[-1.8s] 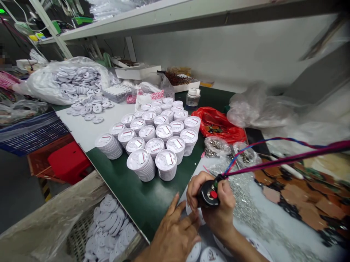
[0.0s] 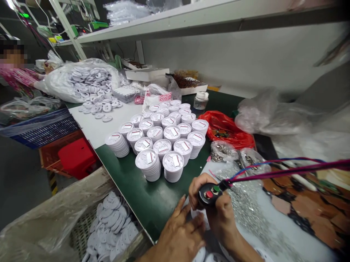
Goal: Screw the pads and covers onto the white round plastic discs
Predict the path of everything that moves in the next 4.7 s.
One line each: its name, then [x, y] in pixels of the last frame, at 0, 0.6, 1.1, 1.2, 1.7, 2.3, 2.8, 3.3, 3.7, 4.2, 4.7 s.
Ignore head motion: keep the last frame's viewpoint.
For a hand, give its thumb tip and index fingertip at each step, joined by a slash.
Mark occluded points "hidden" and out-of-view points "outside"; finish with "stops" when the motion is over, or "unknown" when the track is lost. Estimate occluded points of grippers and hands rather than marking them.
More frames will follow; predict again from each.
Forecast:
black electric screwdriver: [208, 195] [204, 197] [257, 197] [250, 195] [245, 190] [293, 221] outside [263, 249] [237, 233] [207, 225] [270, 212]
left hand: [210, 243]/[210, 228] [208, 236]/[213, 229] [207, 239]/[208, 230] [204, 232]/[208, 228] [202, 204]/[210, 205] [212, 218]/[218, 224] [210, 242]/[208, 250] outside/[198, 261] outside/[199, 261] outside [192, 261]/[195, 261]
right hand: [219, 196]/[195, 198] [212, 184]/[192, 202] [284, 176]/[246, 194] [272, 176]/[238, 192] [271, 174]/[236, 191] outside/[277, 223] outside [310, 237]/[243, 254] [272, 216]/[221, 238] [214, 207]/[188, 229] [308, 194]/[256, 208]

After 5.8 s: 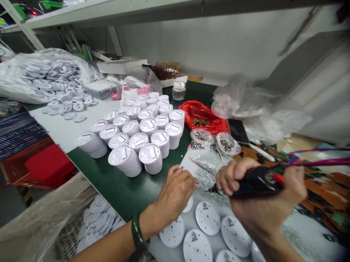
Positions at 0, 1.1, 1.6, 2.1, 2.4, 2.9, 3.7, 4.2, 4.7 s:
black electric screwdriver: [253, 183] [254, 198] [258, 228] [236, 233] [208, 237] [190, 248] [220, 181] [253, 201] [274, 200]
left hand: [194, 186]/[199, 187] [203, 205]/[201, 204] [192, 217]/[190, 220] [176, 217]/[173, 232] [170, 243]/[177, 229] [168, 243]/[176, 236] [166, 234]/[171, 233] [201, 208]/[203, 208] [207, 204]/[207, 202]
right hand: [298, 163]/[243, 182] [309, 175]/[242, 199] [334, 202]/[251, 233] unknown

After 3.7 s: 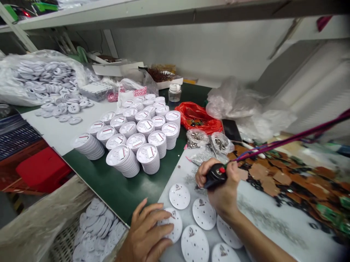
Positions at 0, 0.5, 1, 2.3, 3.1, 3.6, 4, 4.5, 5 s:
black electric screwdriver: [214, 177] [241, 191] [259, 189] [261, 261] [259, 256] [232, 192] [249, 198] [307, 242] [286, 238]
left hand: [164, 231]/[169, 229] [197, 205]/[199, 204] [203, 200]/[203, 198] outside/[198, 260] [198, 257]/[195, 259] [196, 249]/[194, 257] [193, 242]/[194, 242] [203, 228]/[203, 228] [205, 237]/[207, 243]
right hand: [231, 160]/[206, 175] [284, 169]/[232, 192] [307, 167]/[250, 190] [299, 242]/outside outside [262, 174]/[220, 190] [290, 177]/[234, 198] [313, 232]/[284, 246] outside/[278, 245]

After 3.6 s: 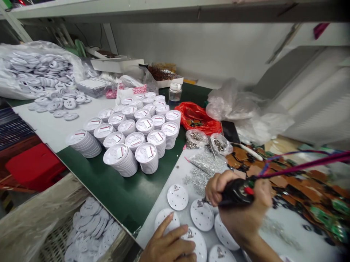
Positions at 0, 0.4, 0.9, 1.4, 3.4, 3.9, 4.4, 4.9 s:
black electric screwdriver: [234, 194] [252, 202] [313, 249] [290, 244] [222, 197] [289, 239] outside outside
left hand: [194, 252]/[192, 259] [191, 245]/[192, 244] [201, 230]/[201, 230] [203, 238]/[205, 245] [188, 256]/[193, 256] [208, 232]/[204, 233] outside outside
right hand: [265, 177]/[221, 193] [294, 182]/[237, 201] [319, 239]/[289, 253] outside/[284, 252] [244, 178]/[208, 197] outside/[279, 246] unknown

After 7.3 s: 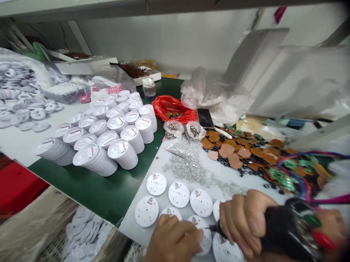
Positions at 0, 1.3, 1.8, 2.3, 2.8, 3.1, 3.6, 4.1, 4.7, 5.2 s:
black electric screwdriver: [282, 229] [257, 221] [255, 212] [271, 215] outside outside outside [305, 205] [272, 192] [347, 231]
right hand: [332, 212]/[259, 233] [293, 203]/[231, 230] [294, 194]/[235, 212] [330, 198]/[256, 219] outside outside outside outside/[290, 203] [315, 180]/[263, 192] outside/[336, 234]

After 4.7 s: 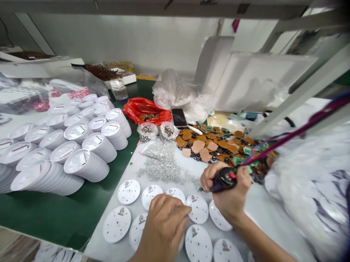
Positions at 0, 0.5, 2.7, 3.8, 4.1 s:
black electric screwdriver: [222, 180] [265, 204] [257, 184] outside outside
left hand: [181, 213]/[192, 212] [202, 213]/[202, 213] [189, 228]/[202, 228] [216, 225]/[223, 229] [221, 235]/[221, 236]
right hand: [249, 164]/[216, 181] [311, 180]/[257, 208] [293, 169]/[245, 182] outside outside

